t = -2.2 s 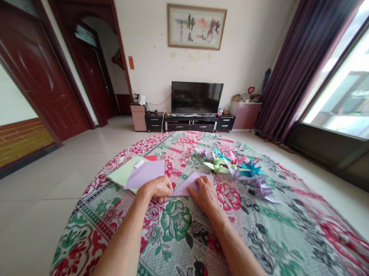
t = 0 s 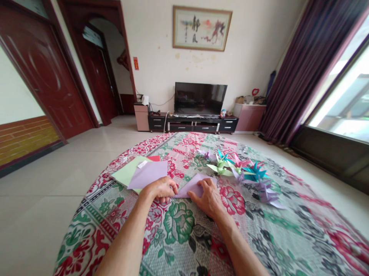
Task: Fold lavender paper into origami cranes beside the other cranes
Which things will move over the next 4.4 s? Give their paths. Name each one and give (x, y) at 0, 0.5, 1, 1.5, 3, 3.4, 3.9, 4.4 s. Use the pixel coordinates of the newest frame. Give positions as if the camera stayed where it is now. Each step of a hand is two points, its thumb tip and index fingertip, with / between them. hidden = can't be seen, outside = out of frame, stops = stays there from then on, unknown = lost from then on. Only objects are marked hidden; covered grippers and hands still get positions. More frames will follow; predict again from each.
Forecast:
left hand: (173, 197)/(177, 195) (173, 197)/(178, 195) (171, 197)/(177, 196) (176, 197)/(176, 197) (184, 193)/(187, 190) (184, 193)/(193, 188) stops
right hand: (191, 192)/(197, 185) (191, 192)/(197, 185) (191, 192)/(197, 185) (192, 191)/(197, 185) (204, 189)/(202, 182) (207, 188)/(208, 187) (207, 188)/(208, 187) (205, 187)/(202, 186)

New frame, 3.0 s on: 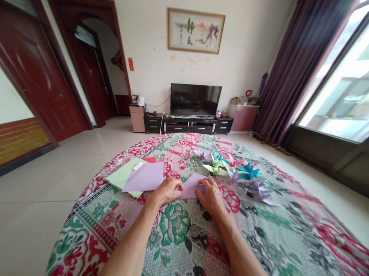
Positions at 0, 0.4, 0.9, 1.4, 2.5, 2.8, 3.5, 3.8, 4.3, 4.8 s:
left hand: (180, 194)/(183, 191) (179, 194)/(188, 188) (179, 193)/(188, 188) (177, 194)/(188, 189) (187, 195)/(188, 188) (186, 195)/(189, 191) (188, 195)/(193, 191) stops
right hand: (199, 189)/(198, 183) (202, 188)/(203, 187) (202, 188)/(204, 187) (201, 187)/(198, 186) (200, 188)/(198, 186) (200, 187)/(198, 186) (193, 193)/(198, 185) (201, 193)/(202, 185) (211, 186)/(205, 181) (195, 191)/(191, 191)

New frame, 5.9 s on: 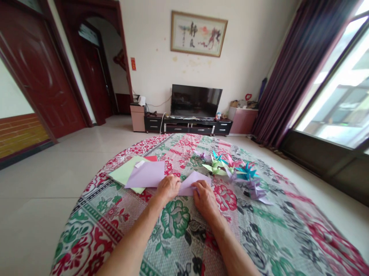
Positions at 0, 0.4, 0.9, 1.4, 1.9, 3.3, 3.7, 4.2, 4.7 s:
left hand: (179, 183)/(181, 182) (181, 188)/(186, 176) (180, 179)/(183, 174) (181, 186)/(183, 174) (177, 194)/(184, 196) (175, 193)/(185, 197) (176, 194)/(183, 196) (173, 197)/(181, 197) (183, 190)/(189, 193)
right hand: (197, 189)/(193, 185) (201, 186)/(202, 177) (194, 190)/(195, 184) (198, 196)/(195, 187) (205, 189)/(200, 183) (212, 193)/(207, 188) (210, 193)/(203, 193) (208, 201)/(204, 192) (204, 188)/(203, 189)

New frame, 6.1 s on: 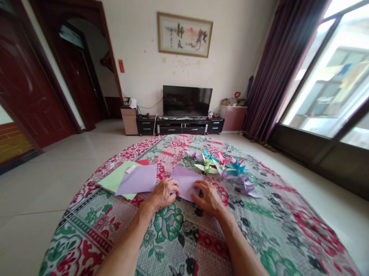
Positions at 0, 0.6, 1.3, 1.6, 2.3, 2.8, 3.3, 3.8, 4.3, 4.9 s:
left hand: (175, 194)/(181, 196) (173, 193)/(177, 196) (179, 194)/(184, 194) (175, 195)/(179, 196) (175, 190)/(178, 184) (175, 183)/(178, 180) (180, 187)/(178, 182) (180, 187)/(178, 181) (176, 183)/(175, 179) (176, 184)/(176, 178)
right hand: (194, 195)/(193, 188) (192, 195)/(190, 196) (194, 192)/(191, 192) (196, 193)/(189, 191) (196, 194)/(191, 195) (194, 193)/(194, 195) (197, 190)/(196, 194) (199, 192)/(198, 195) (194, 193)/(194, 197) (195, 194)/(194, 194)

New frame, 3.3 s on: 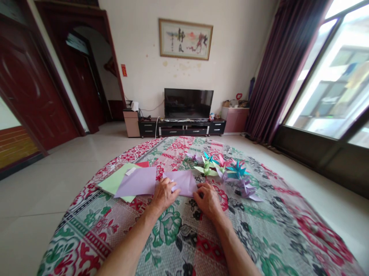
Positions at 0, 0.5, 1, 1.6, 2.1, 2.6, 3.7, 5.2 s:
lavender origami paper: (180, 182) (181, 183) (180, 181) (180, 181) (181, 180) (183, 180) (184, 177) (188, 179)
left hand: (179, 190)/(177, 185) (180, 189)/(178, 184) (175, 185)/(175, 181) (175, 186)/(175, 181) (175, 183)/(176, 177) (175, 178)/(176, 177) (178, 175)/(179, 175) (182, 181)/(182, 176)
right hand: (196, 193)/(196, 197) (198, 194)/(197, 198) (193, 196)/(193, 199) (195, 196)/(193, 196) (188, 198)/(186, 196) (181, 202)/(181, 195) (186, 196)/(177, 194) (191, 199)/(180, 200)

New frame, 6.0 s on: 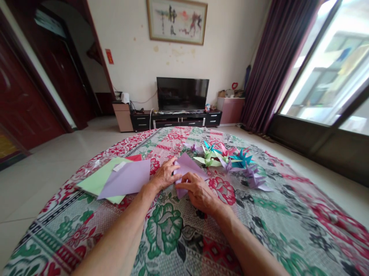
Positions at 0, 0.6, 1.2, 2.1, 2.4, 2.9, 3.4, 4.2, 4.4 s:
right hand: (190, 189)/(174, 188) (189, 192)/(175, 194) (188, 193)/(173, 194) (183, 201)/(174, 200) (183, 204)/(173, 201) (185, 204)/(175, 204) (183, 205)/(174, 203) stops

